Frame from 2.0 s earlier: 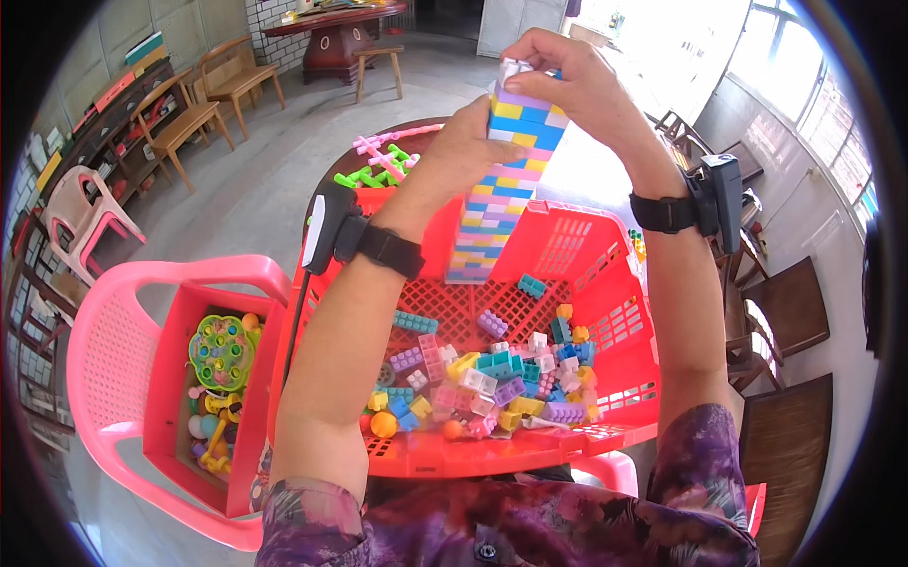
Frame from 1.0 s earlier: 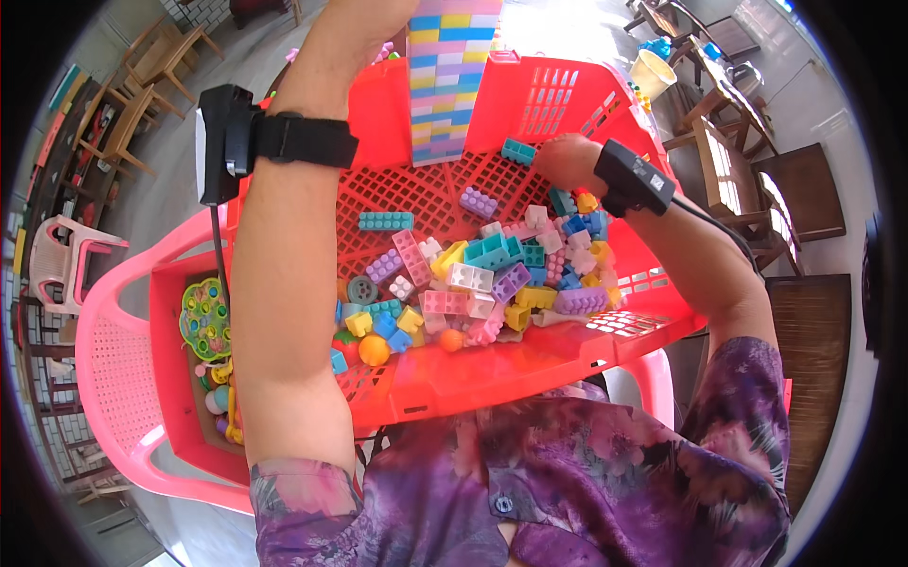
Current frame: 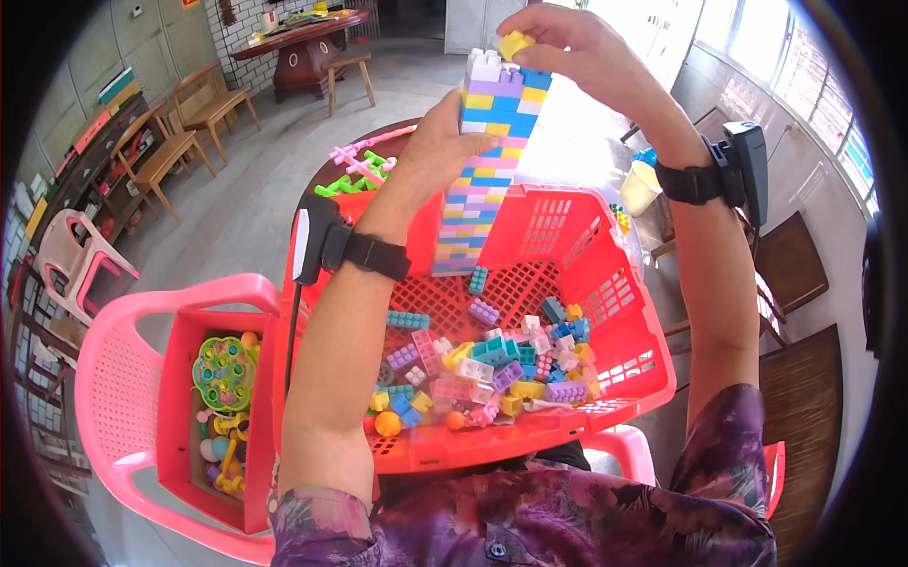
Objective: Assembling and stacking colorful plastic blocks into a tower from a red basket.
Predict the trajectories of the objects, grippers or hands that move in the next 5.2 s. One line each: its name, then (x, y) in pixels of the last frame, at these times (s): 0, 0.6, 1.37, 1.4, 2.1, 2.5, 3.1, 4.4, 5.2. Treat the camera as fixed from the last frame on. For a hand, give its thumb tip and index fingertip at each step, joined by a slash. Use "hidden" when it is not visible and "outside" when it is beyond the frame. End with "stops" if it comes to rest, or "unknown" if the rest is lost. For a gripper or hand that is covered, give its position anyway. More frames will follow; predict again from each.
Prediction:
tall multicolored block tower: (482, 177) (477, 177) (460, 227) (460, 231) (492, 225) (486, 214) (497, 171) (477, 179) (476, 179)
small white block: (484, 65) (474, 66) hidden hidden hidden hidden (487, 75) (455, 90) (449, 95)
small yellow block: (515, 45) (503, 66) hidden hidden hidden hidden (546, 84) (514, 91) (508, 95)
long teal block: (407, 320) (407, 320) (407, 320) (407, 320) (407, 320) (407, 320) (408, 317) (537, 61) (546, 65)
left hand: (501, 136)/(493, 100) (494, 136)/(487, 101) (490, 135)/(489, 102) (497, 141)/(496, 109) (467, 282)/(440, 248) (501, 364)/(510, 347) (383, 328)/(387, 307) (507, 59)/(507, 43) (509, 68)/(509, 47)
right hand: (519, 58)/(508, 40) (495, 77)/(487, 51) (495, 120)/(497, 73) (500, 129)/(501, 82) (527, 169)/(526, 125) (528, 166)/(532, 116) (505, 193)/(511, 157) (490, 193)/(494, 162) (487, 195)/(492, 167)

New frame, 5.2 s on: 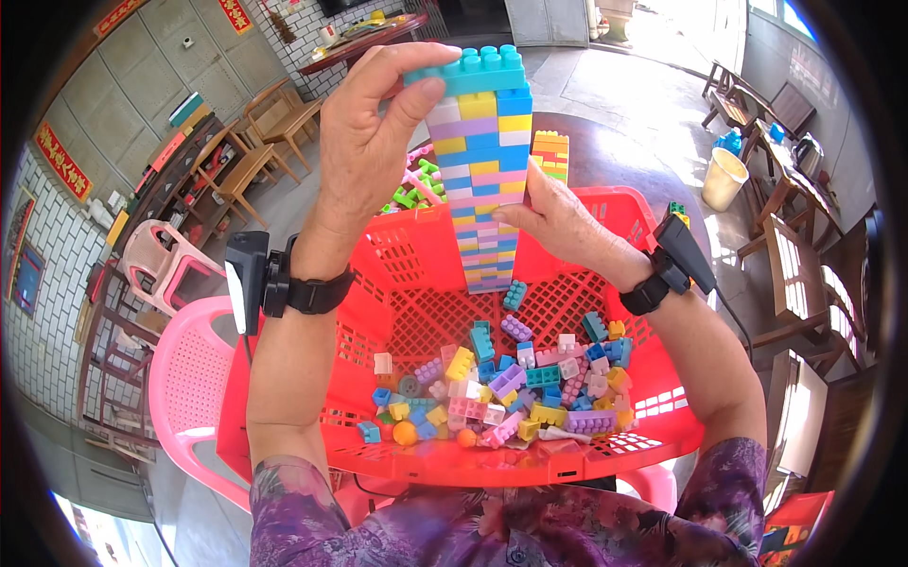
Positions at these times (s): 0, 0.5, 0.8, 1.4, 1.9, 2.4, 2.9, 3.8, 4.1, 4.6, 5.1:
tall multicolored block tower: (487, 193) (489, 191) (496, 192) (459, 196) (452, 189) (452, 187) (449, 195) (477, 179) (474, 181) (459, 224) (452, 239)
small white block: (444, 111) (449, 106) (468, 117) (422, 103) (413, 102) (414, 110) (405, 119) (448, 91) hidden hidden hidden
small yellow block: (478, 105) (483, 101) (503, 114) (451, 96) (435, 94) (437, 101) (431, 111) (476, 89) (473, 77) hidden hidden
long teal block: (465, 71) (480, 71) (498, 84) (441, 75) (429, 73) (431, 80) (424, 90) (470, 64) (489, 63) hidden hidden
left hand: (442, 83)/(447, 57) (486, 144)/(464, 60) (494, 159)/(478, 70) (452, 132)/(426, 64) (441, 130)/(413, 67) (442, 138)/(412, 74) (438, 146)/(408, 82) (461, 262)/(459, 227) (458, 287)/(461, 259) (351, 77)/(368, 26) (250, 434)/(247, 233)
right hand: (499, 210)/(505, 178) (501, 206)/(506, 172) (521, 179)/(537, 112) (461, 138)/(466, 54) (446, 78)/(450, 51) (450, 85)/(452, 57) (442, 118)/(445, 65) (479, 122)/(497, 52) (484, 120)/(498, 27) (457, 130)/(460, 32) (427, 127)/(409, 39)

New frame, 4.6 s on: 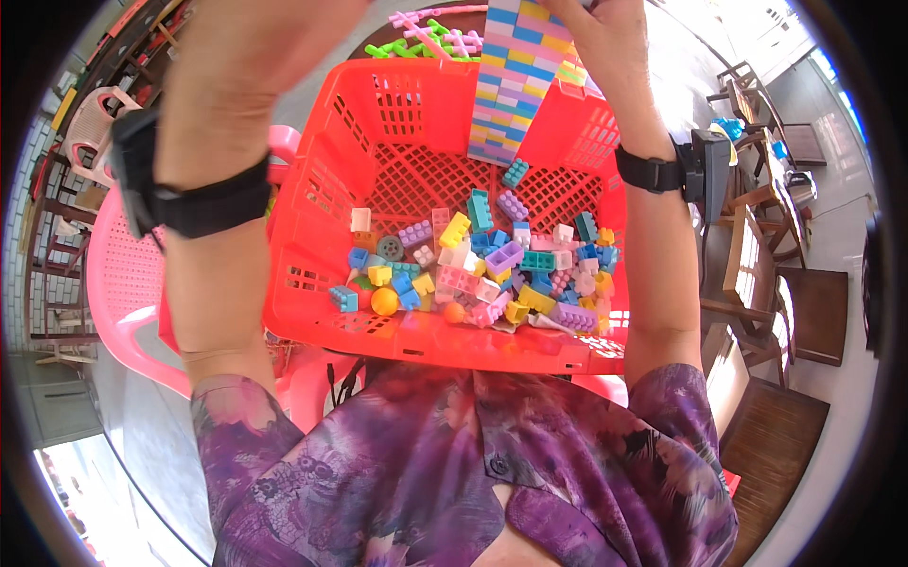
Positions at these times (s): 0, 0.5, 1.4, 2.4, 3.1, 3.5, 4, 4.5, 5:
tall multicolored block tower: (514, 78) (507, 90) (516, 41) (519, 35) (543, 26) (516, 29) (505, 21) (519, 26) (541, 28)
teal six-stud block: hidden hidden hidden hidden hidden (497, 203) (477, 200) (513, 184) (471, 55)
right hand: outside outside (515, 30)/outside (511, 7)/outside outside outside (506, 1)/outside (515, 21)/outside (554, 1)/outside

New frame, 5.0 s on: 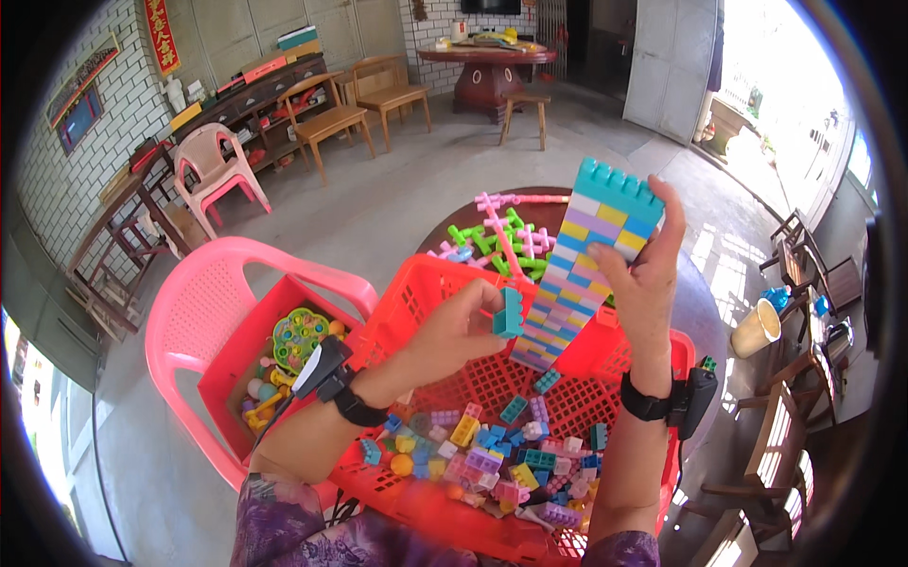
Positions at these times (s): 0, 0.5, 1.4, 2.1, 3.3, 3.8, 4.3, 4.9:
tall multicolored block tower: (579, 276) (564, 272) (564, 274) (566, 268) (559, 283) (553, 273) (549, 278) (556, 274)
small white block: (583, 206) (560, 203) (551, 215) (560, 201) (548, 217) hidden hidden hidden
small yellow block: (611, 215) (595, 213) (584, 224) (589, 209) (577, 225) (564, 213) hidden hidden
long teal block: (619, 190) (602, 183) (592, 195) (594, 184) (582, 207) (568, 198) (583, 201) (599, 183)
long yellow block: (474, 430) (474, 430) (483, 379) (491, 244) (582, 169) (560, 165) (551, 170) (559, 166)
teal six-stud block: (508, 313) (453, 389) stops
left hand: (505, 336)/(500, 305) (463, 386)/(471, 382) (489, 383)/(492, 370) (486, 264)/(484, 212) (572, 237)/(581, 167) (562, 231)/(563, 161) (589, 219)/(581, 164) (604, 214)/(585, 148)
right hand: (596, 245)/(643, 178) (582, 250)/(642, 170) (575, 259)/(621, 184) (577, 248)/(616, 173) (566, 261)/(605, 187) (642, 295)/(693, 243) unknown

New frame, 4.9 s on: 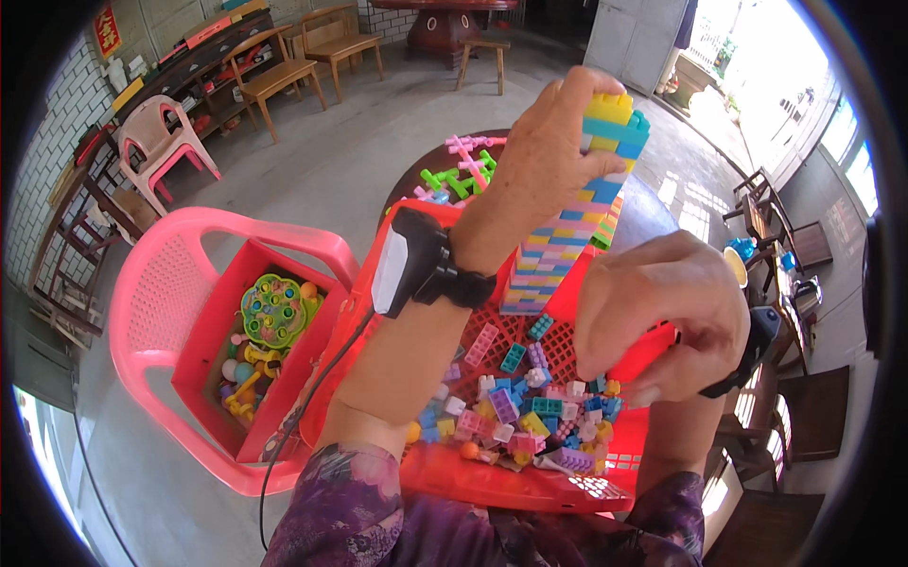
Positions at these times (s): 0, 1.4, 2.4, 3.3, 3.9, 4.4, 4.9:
long teal block: (616, 130) (612, 138) (612, 142) (603, 121) (603, 134) (592, 126) (605, 137)
long yellow block: (609, 109) (606, 116) (609, 118) (602, 110) (597, 105) (585, 96) (597, 107)
small white block: hidden (709, 197) (643, 115) (640, 118) (637, 121) (630, 113) (639, 125)
teal six-stud block: (596, 378) (596, 378) (596, 378) (596, 378) hidden hidden (668, 264)
left hand: (618, 161)/(605, 94) (614, 170)/(604, 102) (615, 168)/(607, 100) (614, 153)/(616, 79) (616, 165)/(600, 80) (613, 160)/(584, 112) (619, 167)/(595, 116)
right hand: (618, 411)/(603, 365) (712, 212)/(711, 182) (638, 131)/(633, 100) (639, 139)/(649, 93) (597, 372)/(600, 357) (592, 374)/(589, 361) (664, 264)/(667, 241)

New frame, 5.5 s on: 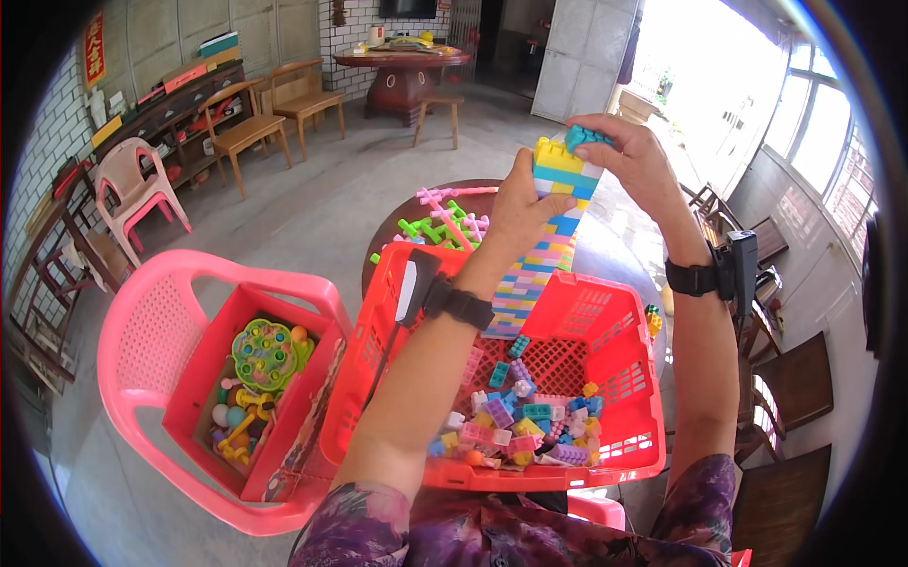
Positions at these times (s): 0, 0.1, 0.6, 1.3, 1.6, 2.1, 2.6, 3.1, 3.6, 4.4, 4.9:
tall multicolored block tower: (541, 248) (540, 249) (537, 247) (529, 256) (536, 246) (535, 260) (528, 266) (541, 261) (546, 247) (544, 231) (536, 252)
long teal block: (565, 177) (565, 179) (560, 176) (544, 167) (551, 162) hidden hidden hidden (545, 178) (540, 182) (540, 188)
teal six-stud block: (586, 139) (585, 139) (576, 145) (577, 149) (589, 169) hidden hidden hidden (597, 157) (592, 155) (590, 160)
white and blue block stack: (522, 387) (522, 387) (522, 387) (522, 387) (522, 387) (522, 387) (522, 387) (520, 385) (532, 364) (554, 318) (506, 150)
left hand: (574, 199)/(547, 170) (574, 200)/(548, 169) (574, 196)/(546, 168) (568, 188)/(538, 161) (499, 262)/(486, 238) (457, 363)/(463, 350) (507, 406)/(515, 403) (500, 400)/(512, 388) (510, 389)/(520, 379) (554, 333)/(554, 315) (529, 176)/(510, 142)
right hand: (582, 150)/(574, 129) (578, 151)/(571, 131) (571, 150)/(565, 132) (559, 140)/(571, 122) (566, 131)/(576, 114) (575, 134)/(585, 118) (570, 133)/(583, 119) (569, 137)/(584, 122) (555, 150)/(570, 132) (552, 166)/(584, 139) (558, 168)/(584, 142)

